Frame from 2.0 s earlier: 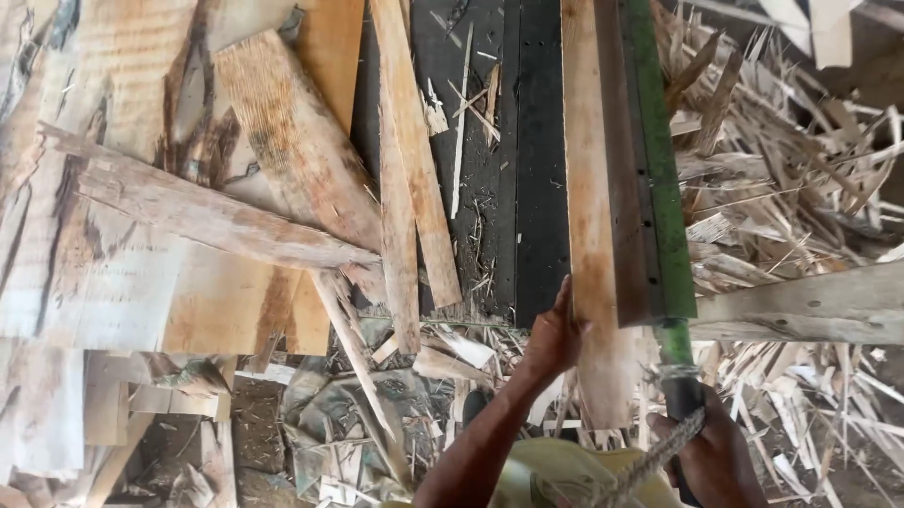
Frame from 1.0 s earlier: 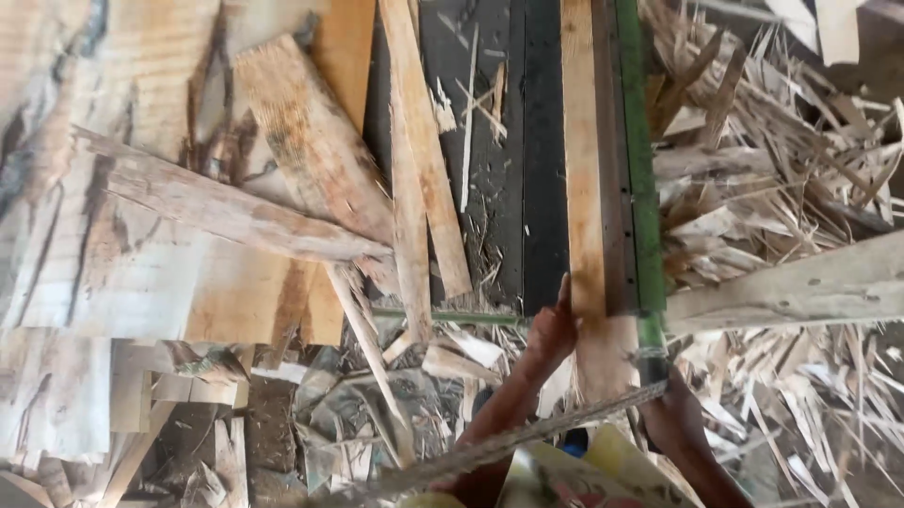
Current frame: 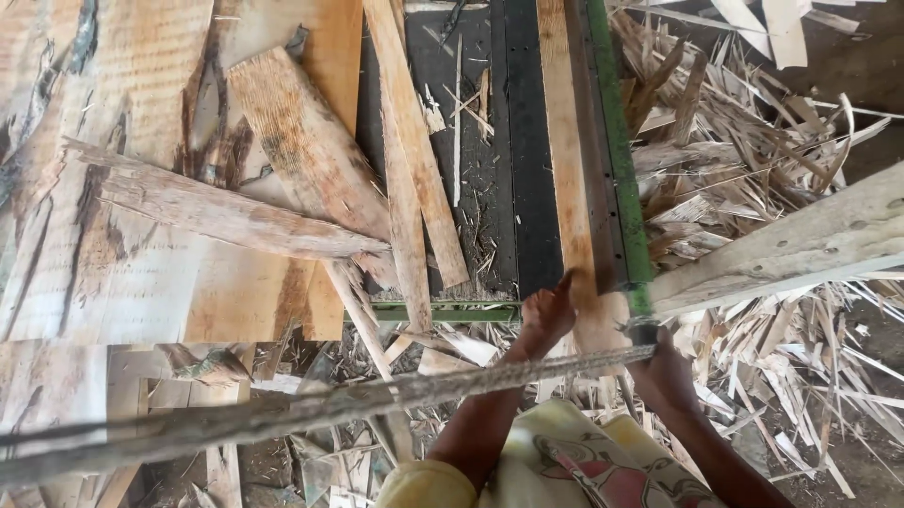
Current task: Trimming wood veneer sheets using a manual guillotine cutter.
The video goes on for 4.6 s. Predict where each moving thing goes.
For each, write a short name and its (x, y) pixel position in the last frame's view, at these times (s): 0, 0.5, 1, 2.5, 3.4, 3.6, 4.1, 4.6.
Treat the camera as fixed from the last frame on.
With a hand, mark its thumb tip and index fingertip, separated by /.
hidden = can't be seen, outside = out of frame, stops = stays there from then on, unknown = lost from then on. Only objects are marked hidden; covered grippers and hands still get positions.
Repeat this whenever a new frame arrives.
green guillotine blade arm with black handle: (619, 176) (638, 174) (615, 177) (642, 138) stops
tan veneer strip with red spotted underside: (569, 183) (569, 183) (569, 183) (568, 181) (492, 151) (486, 160) stops
orange veneer strip with dark edge patch: hidden hidden hidden (603, 313) (671, 117) (513, 161) (401, 264) (291, 307)
left hand: (566, 306)/(572, 266) (746, 310)/(759, 289) (670, 308)/(673, 301) (571, 290)/(570, 290) (493, 271)/(479, 247) (424, 210)/(431, 170) (303, 298)/(277, 275) (320, 285)/(298, 269)
right hand: (629, 352)/(653, 335) (652, 345)/(678, 338) (641, 370)/(648, 353) (616, 211)/(596, 205) (707, 267)/(714, 236) (658, 229)/(646, 182) (573, 213)/(559, 166) (710, 250)/(708, 236)

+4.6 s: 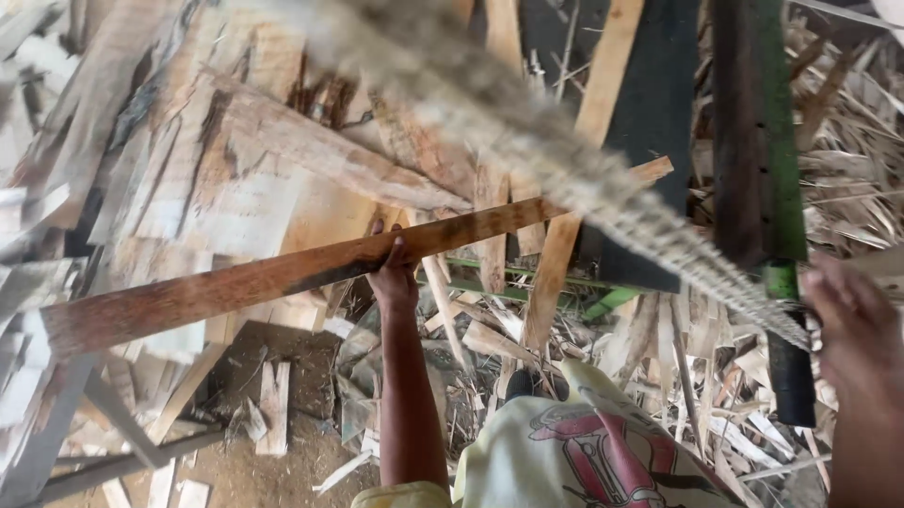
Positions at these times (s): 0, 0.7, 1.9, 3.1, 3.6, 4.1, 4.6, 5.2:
green guillotine blade arm with black handle: (763, 148) (773, 147) (770, 147) hidden hidden hidden (758, 171) (758, 171)
tan veneer strip with red spotted underside: (596, 113) (596, 113) (596, 113) (596, 113) (596, 113) (596, 113) (596, 113) (558, 191)
orange veneer strip with dark edge patch: (367, 257) (532, 227) (531, 215) (451, 252) (431, 370) (459, 377) (400, 310) (400, 310)
left hand: (399, 242)/(378, 224) (504, 228)/(502, 223) (545, 245)/(539, 233) (524, 324)/(517, 327) (511, 443)/(519, 426) (518, 450)/(521, 432) (459, 368)/(463, 363) (559, 289)/(542, 263)
right hand: (812, 277)/(810, 263) (729, 363)/(747, 346) (754, 378)/(761, 361) (587, 351)/(580, 343) (587, 427)/(578, 413) (573, 462)/(564, 449) (552, 387)/(548, 390) (542, 369)/(552, 347)

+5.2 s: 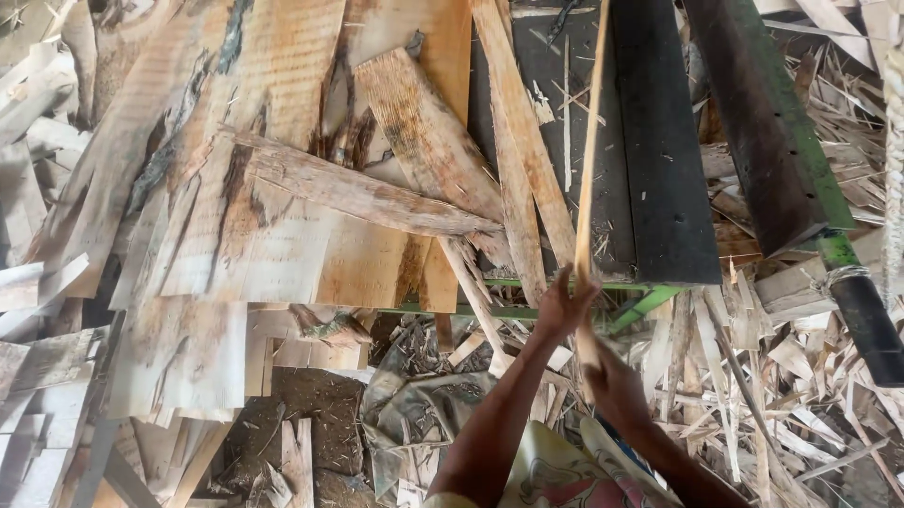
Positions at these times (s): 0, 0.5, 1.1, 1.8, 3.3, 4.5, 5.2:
green guillotine blade arm with black handle: (774, 134) (774, 134) (774, 134) (762, 166) (775, 123) (766, 126) (766, 126)
tan veneer strip with red spotted underside: (588, 183) (556, 187) (472, 232) (529, 240) (534, 151) (388, 193) (365, 126)
tan veneer strip with orange spotted underside: (530, 134) (530, 134) (530, 134) (530, 134) hidden (531, 127) (553, 122)
left hand: (594, 284)/(570, 264) (595, 257)/(591, 245) (489, 220)/(480, 216) (563, 224)/(553, 226) (548, 292)/(559, 287) (502, 298)/(504, 286) (463, 292)/(459, 299)
right hand: (589, 367)/(594, 345) (636, 374)/(628, 341) (839, 325)/(811, 308) (778, 333)/(782, 310) (850, 322)/(807, 299) (581, 262)/(573, 242) (610, 301)/(597, 291)

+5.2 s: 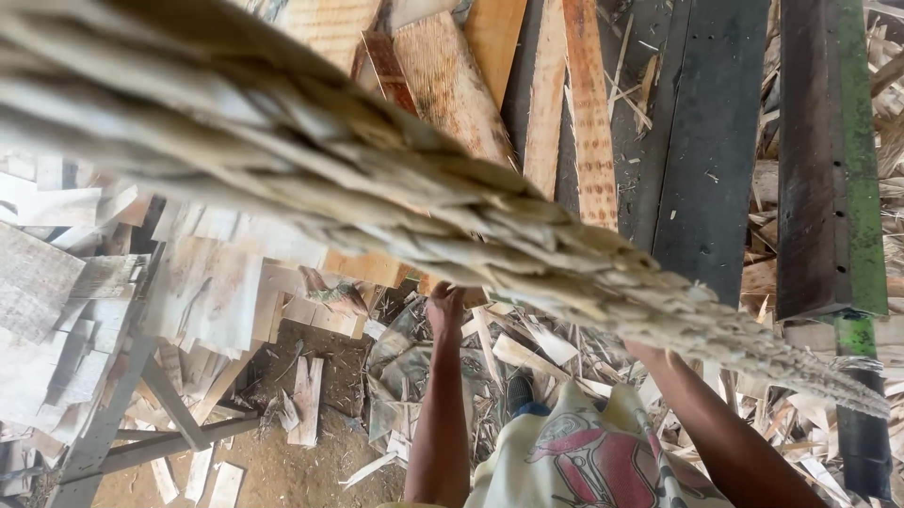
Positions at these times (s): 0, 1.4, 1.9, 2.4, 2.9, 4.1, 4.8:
green guillotine blade arm with black handle: (833, 176) (813, 230) (847, 219) (776, 232) (827, 210) (814, 206) (814, 206)
tan veneer strip with red spotted underside: (395, 92) (416, 156) stops
tan veneer strip with orange spotted underside: (590, 120) (535, 241) (552, 230) (531, 226) (500, 205) (423, 188) (391, 174)
pale veneer strip with brown mottled underside: (545, 113) (545, 113) (545, 113) (545, 113) (545, 113) (545, 113) (547, 208)
left hand: (463, 280)/(458, 286) (541, 250)/(533, 244) (575, 240)/(558, 231) (581, 242)/(559, 234) (601, 237)/(582, 229) (453, 242)/(423, 228) (527, 275)/(506, 257)
right hand: (607, 322)/(597, 308) (886, 406)/(832, 381) (829, 409)/(841, 405) (736, 413)/(762, 395) (803, 430)/(820, 397) (676, 405)/(675, 376) (558, 333)/(558, 322)

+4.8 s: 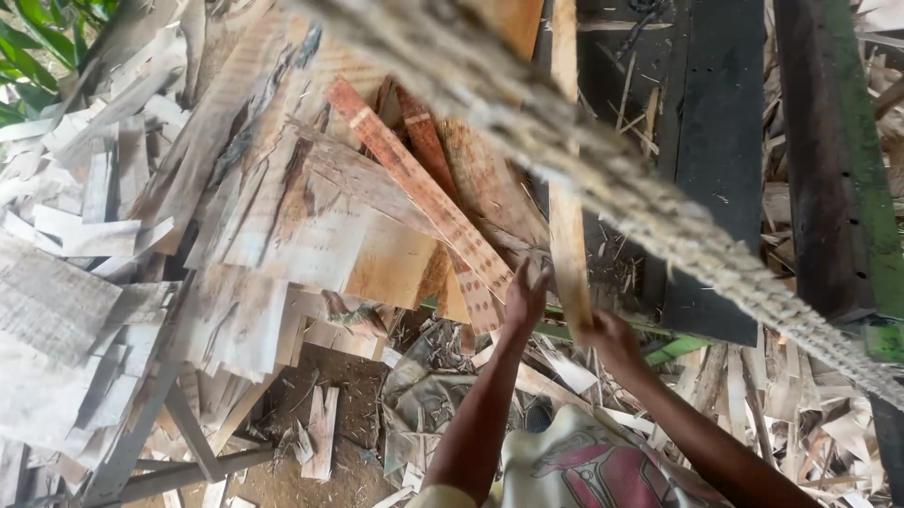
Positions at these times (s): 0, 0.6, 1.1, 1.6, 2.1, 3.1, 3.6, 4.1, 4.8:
green guillotine blade arm with black handle: (845, 183) (845, 183) (845, 183) (822, 219) (817, 222) (801, 175) stops
tan veneer strip with red spotted underside: (438, 176) (438, 176) (438, 176) (438, 176) (438, 176) (438, 176) (402, 193) (409, 201) (399, 293)
tan veneer strip with orange spotted underside: (421, 190) (421, 190) (421, 190) (421, 190) (421, 190) (421, 190) (370, 168) (369, 169) (399, 293)
pale veneer strip with brown mottled underside: (566, 198) (572, 201) (553, 184) (550, 240) (565, 242) (510, 206) (432, 180) (442, 188) (418, 288)
left hand: (548, 271)/(526, 255) (584, 233)/(588, 231) (575, 205)/(573, 202) (559, 238)/(549, 234) (575, 243)/(570, 240) (548, 282)/(543, 276) (463, 275)/(445, 272) (462, 274)/(469, 276) (389, 296)/(437, 267)
right hand: (580, 328)/(580, 318) (668, 434)/(661, 421) (754, 387)/(760, 362) (809, 432)/(813, 403) (817, 422)/(816, 394) (609, 376)/(608, 358) (486, 276)/(501, 239) (465, 266)/(485, 255) (569, 397)/(571, 365)

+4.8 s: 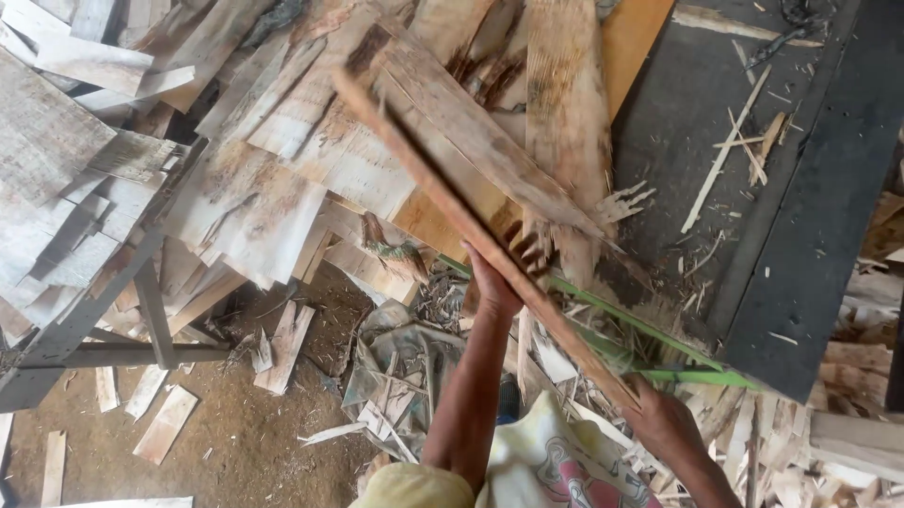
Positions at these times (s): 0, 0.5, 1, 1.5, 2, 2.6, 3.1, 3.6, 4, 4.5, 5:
tan veneer strip with red spotted underside: (487, 243) (588, 379) outside (500, 321) hidden hidden hidden hidden hidden hidden hidden
tan veneer strip with orange spotted underside: (487, 243) (589, 381) outside (500, 321) hidden hidden hidden hidden hidden hidden hidden
pale veneer strip with brown mottled underside: (487, 243) (586, 371) (644, 502) (500, 320) hidden hidden hidden hidden hidden hidden hidden
ragged tapered veneer piece: (473, 134) (473, 134) (473, 134) (473, 134) (468, 111) (483, 100) (576, 181) (773, 210) (762, 279) (768, 276) (769, 261)
left hand: (462, 241)/(520, 228) (627, 441)/(636, 436) outside (498, 360)/(477, 343) (516, 264)/(502, 251) (505, 224)/(496, 225) (570, 225)/(573, 215) (681, 247)/(692, 221) (656, 266)/(653, 255) (667, 234)/(667, 231) (669, 219)/(664, 214)
right hand: (623, 404)/(631, 372) outside unknown

